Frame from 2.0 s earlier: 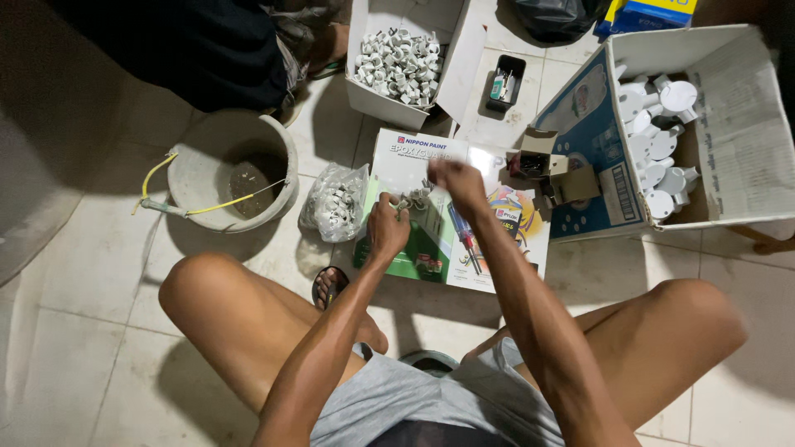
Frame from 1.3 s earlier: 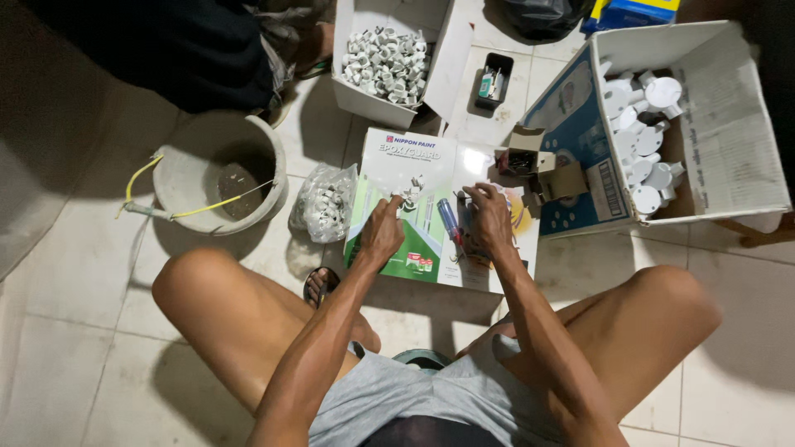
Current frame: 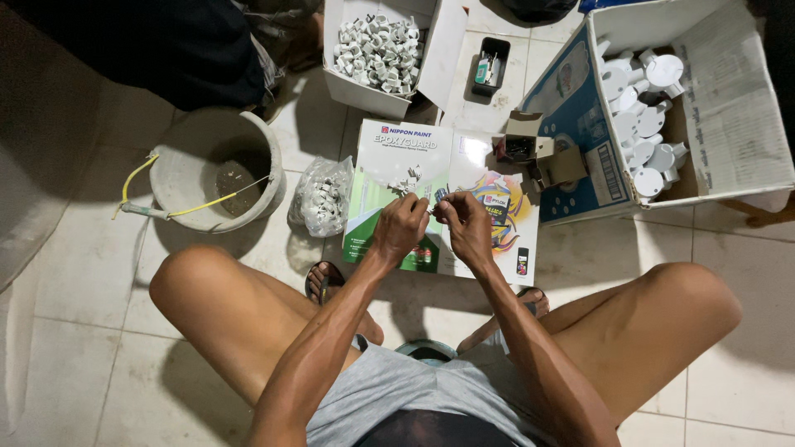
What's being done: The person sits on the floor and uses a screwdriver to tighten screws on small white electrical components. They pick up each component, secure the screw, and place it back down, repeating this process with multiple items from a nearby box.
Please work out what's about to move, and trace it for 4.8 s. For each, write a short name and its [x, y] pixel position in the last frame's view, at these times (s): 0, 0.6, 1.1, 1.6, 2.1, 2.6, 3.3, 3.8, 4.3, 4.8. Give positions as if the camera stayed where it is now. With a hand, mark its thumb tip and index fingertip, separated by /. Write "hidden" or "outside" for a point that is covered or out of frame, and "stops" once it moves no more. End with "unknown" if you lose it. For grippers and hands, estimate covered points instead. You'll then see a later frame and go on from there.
blue-handled screwdriver: [442, 196] [442, 196] [442, 196] [442, 196] [449, 218] [429, 199] [428, 207] [418, 211] [431, 202] [440, 201]
small white plastic clip: [430, 209] [431, 214] [429, 213] [427, 210] [428, 203] [419, 199] stops
left hand: [423, 210]/[425, 205] [433, 222]/[433, 212] [428, 215]/[434, 221] [428, 210]/[435, 212] [429, 201]/[433, 209] [419, 200]/[424, 208] stops
right hand: [442, 202]/[443, 200] [439, 206]/[440, 202] [434, 212]/[432, 210] [433, 207]/[433, 203] [448, 233]/[465, 220] [451, 219]/[452, 203] [447, 222]/[449, 206] [439, 225]/[440, 217] [442, 220]/[443, 209] [453, 215]/[452, 207]

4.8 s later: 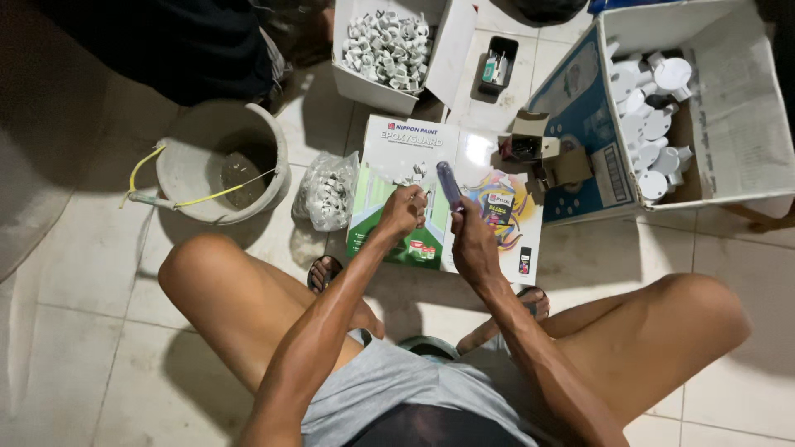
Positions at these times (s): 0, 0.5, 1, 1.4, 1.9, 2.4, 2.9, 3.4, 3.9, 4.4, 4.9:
blue-handled screwdriver: [452, 194] [444, 195] [443, 199] [439, 196] [439, 199] [436, 198] [443, 189] [458, 202] stops
small white plastic clip: [424, 195] [420, 198] [418, 196] [419, 193] [420, 196] [419, 197] [418, 198] [419, 190] [421, 188] [433, 222] [446, 221]
left hand: [424, 193]/[428, 204] [422, 197]/[425, 205] [418, 196]/[423, 203] [423, 194]/[429, 200] [422, 197]/[428, 204] [421, 199]/[429, 201] [421, 202]/[427, 210] [416, 178]/[431, 193] [416, 172]/[433, 195] [441, 194]/[444, 223] [425, 200]/[432, 218]
right hand: [457, 212]/[457, 204] [450, 219]/[450, 208] [453, 217]/[453, 206] [452, 216]/[448, 192] [448, 217]/[446, 191] [447, 218]/[444, 191] [453, 214]/[453, 188] [464, 217]/[464, 200] [465, 228]/[471, 219] [438, 221]/[437, 207] [444, 214]/[444, 211]

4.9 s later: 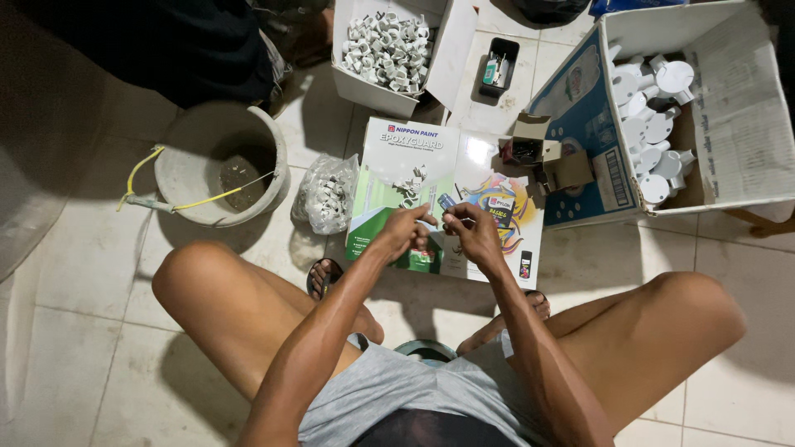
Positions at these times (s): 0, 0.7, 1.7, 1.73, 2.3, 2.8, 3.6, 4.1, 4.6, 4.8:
small white plastic clip: [447, 223] [427, 106] hidden hidden hidden hidden hidden hidden hidden hidden
small white plastic clip: hidden [404, 196] [428, 213] [428, 211] [440, 205] [440, 207] [443, 199] [443, 213] stops
small metal nail: hidden hidden [464, 196] [464, 196] [449, 203] [448, 204] [446, 205] stops
left hand: [426, 203]/[433, 221] [408, 211]/[404, 204] [428, 217]/[432, 206] [427, 216]/[432, 206] [437, 205]/[442, 196] [439, 207]/[444, 197] [446, 204]/[441, 186] [442, 208]/[444, 189] [438, 204]/[439, 196] [436, 206]/[439, 197]
right hand: [446, 217]/[445, 213] [429, 101]/[433, 100] [464, 204]/[470, 202] [465, 202]/[470, 201] [456, 208]/[453, 205] [457, 207]/[454, 204] [444, 208]/[447, 202] [442, 213]/[442, 208] stops

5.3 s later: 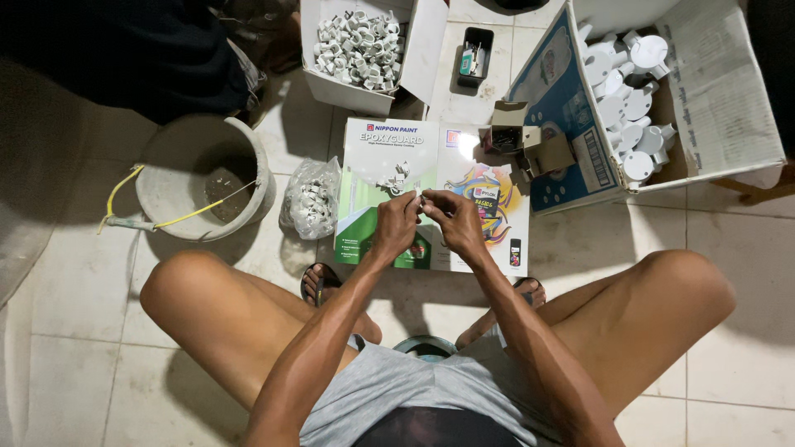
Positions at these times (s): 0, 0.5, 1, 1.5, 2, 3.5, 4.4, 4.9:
blue-handled screwdriver: [434, 200] [434, 200] [445, 211] [430, 198] [429, 196] [424, 200] [450, 206] hidden
right hand: [422, 207]/[423, 190] [423, 211]/[426, 200] [452, 226]/[461, 210] [436, 219]/[443, 210] [437, 214]/[437, 203] [432, 219]/[436, 215] [454, 223]/[463, 219] [434, 199]/[429, 189]

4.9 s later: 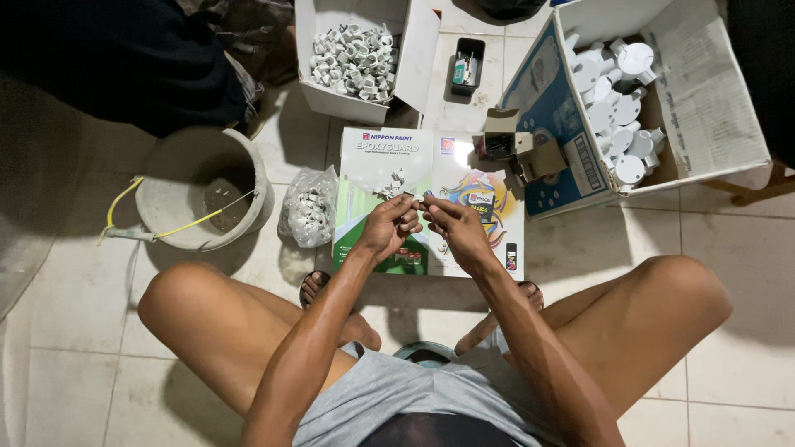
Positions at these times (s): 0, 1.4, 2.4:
left hand: [410, 199]/[417, 203] [388, 208]/[393, 196] [402, 208]/[397, 202]
right hand: [429, 206]/[424, 197] [393, 135]/[393, 138] [496, 227]/[495, 219]

